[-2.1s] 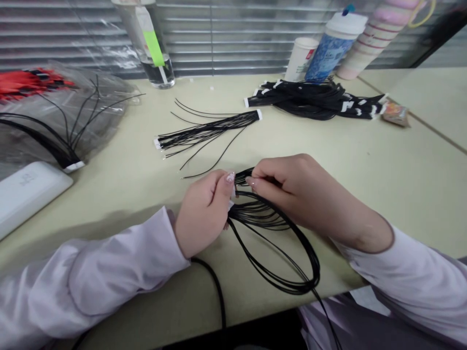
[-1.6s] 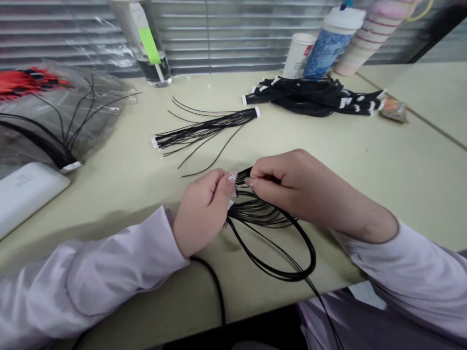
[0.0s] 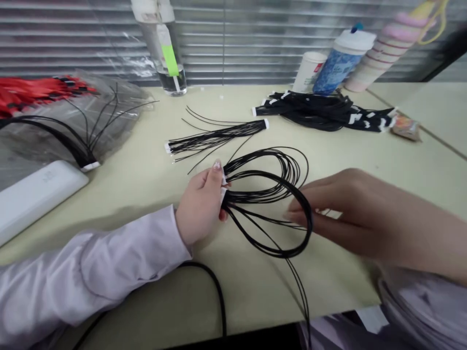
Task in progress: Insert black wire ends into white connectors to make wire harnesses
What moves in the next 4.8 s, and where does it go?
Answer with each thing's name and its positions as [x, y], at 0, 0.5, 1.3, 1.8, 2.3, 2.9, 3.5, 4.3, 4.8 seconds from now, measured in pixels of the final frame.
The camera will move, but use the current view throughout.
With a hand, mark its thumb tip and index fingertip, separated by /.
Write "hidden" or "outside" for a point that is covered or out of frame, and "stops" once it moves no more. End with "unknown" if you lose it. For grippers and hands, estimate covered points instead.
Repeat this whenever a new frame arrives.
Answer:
black wire harness with white connectors: [266, 196] [265, 199] [267, 200] [269, 215] [269, 223] [268, 220] [264, 196] [269, 204] [271, 221]
left hand: [224, 163]/[225, 186] [230, 169]/[226, 195] [230, 168]/[228, 192] [231, 172]/[228, 200] [234, 175]/[229, 204] [236, 173]/[229, 199] [228, 166]/[226, 190] [231, 166]/[229, 195] [236, 177]/[231, 203]
right hand: [291, 211]/[317, 224] [249, 214]/[250, 229] unknown

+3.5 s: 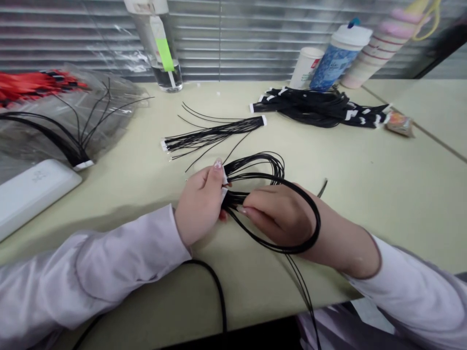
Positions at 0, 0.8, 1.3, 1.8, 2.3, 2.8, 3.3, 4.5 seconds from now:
black wire harness with white connectors: [263, 193] [268, 200] [270, 217] [269, 223] [267, 228] [267, 227] [267, 217] [263, 195]
left hand: [226, 164]/[224, 187] [230, 163]/[228, 193] [235, 174]/[230, 201] [236, 177]/[233, 202] [238, 178]/[231, 204] [236, 174]/[228, 203] [233, 167]/[227, 197] [228, 164]/[224, 193]

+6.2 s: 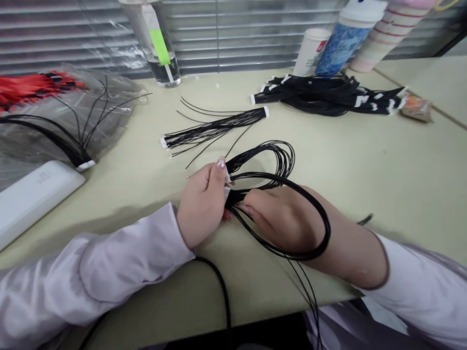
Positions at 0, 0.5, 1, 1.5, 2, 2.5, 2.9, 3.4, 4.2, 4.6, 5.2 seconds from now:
black wire harness with white connectors: [267, 187] [271, 195] [275, 208] [269, 224] [272, 226] [270, 231] [266, 191] [267, 191] [275, 210] [275, 221] [274, 225]
left hand: [223, 158]/[226, 187] [230, 161]/[229, 188] [234, 167]/[232, 195] [229, 173]/[225, 203] [234, 178]/[229, 209] [241, 180]/[234, 209] [223, 156]/[226, 183] [225, 159]/[226, 188] [234, 171]/[233, 199] [237, 175]/[233, 203] [239, 180]/[233, 208]

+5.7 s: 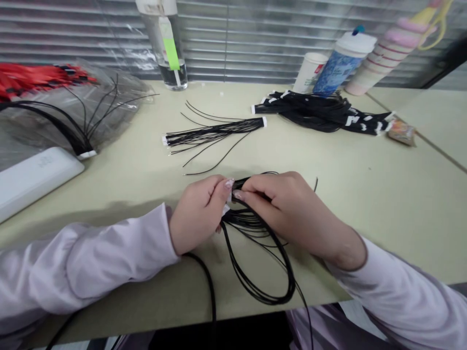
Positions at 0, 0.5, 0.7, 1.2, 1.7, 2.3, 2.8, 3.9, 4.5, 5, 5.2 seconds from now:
black wire harness with white connectors: [255, 226] [243, 177] [249, 185] [256, 221] [259, 229] [257, 231] [256, 231] [261, 213] [248, 196] [247, 178] [250, 181]
left hand: [233, 180]/[224, 204] [203, 149]/[211, 171] [211, 152]/[215, 176] [225, 171]/[219, 199] [228, 175]/[221, 205] [228, 178]/[220, 206] [231, 182]/[223, 207] [245, 209]/[243, 200] [224, 160]/[222, 181] [210, 150]/[214, 173] [217, 153]/[218, 175]
right hand: [245, 189]/[250, 202] [312, 157]/[300, 158] unknown

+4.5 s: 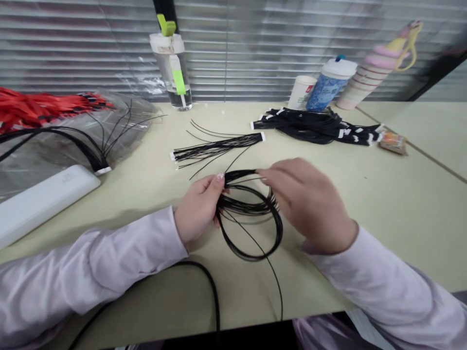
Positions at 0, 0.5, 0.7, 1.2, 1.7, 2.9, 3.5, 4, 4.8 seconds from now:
black wire harness with white connectors: [250, 206] [249, 189] [252, 192] [262, 220] [261, 224] [250, 227] [265, 168] [277, 110] hidden
black wire harness with loose wire ends: [217, 148] [217, 148] [217, 148] [217, 148] [217, 148] [217, 148] [217, 148] [217, 148] [289, 72]
left hand: [227, 173]/[225, 192] [214, 165]/[218, 185] [221, 167]/[222, 187] [231, 187]/[228, 207] [231, 189]/[229, 210] [233, 192]/[226, 212] [214, 161]/[218, 176] [188, 134]/[188, 130] [199, 119]/[195, 126]
right hand: [270, 185]/[263, 179] [306, 178]/[303, 176] [384, 128]/[375, 95] [263, 194]/[265, 202] [265, 198]/[270, 210] [247, 205]/[241, 210] [309, 97]/[315, 85] [272, 120]/[281, 96] outside

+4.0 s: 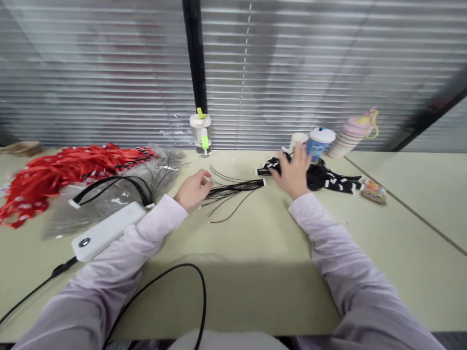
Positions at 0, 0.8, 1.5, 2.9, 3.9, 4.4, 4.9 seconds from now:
black wire harness with loose wire ends: [233, 190] [273, 169] [263, 180] [237, 188] [214, 157] [201, 175] [223, 162]
left hand: [212, 186]/[212, 182] [221, 181]/[218, 185] [227, 148]/[242, 134] [224, 162]/[227, 161] [177, 140]/[181, 133] [172, 144]/[169, 125] [183, 148]/[181, 125]
right hand: [271, 174]/[277, 158] [337, 123]/[343, 120] [280, 137]/[275, 141] [242, 165]/[240, 171] [250, 185]/[247, 188] [223, 221]/[226, 217] [257, 200]/[253, 202]

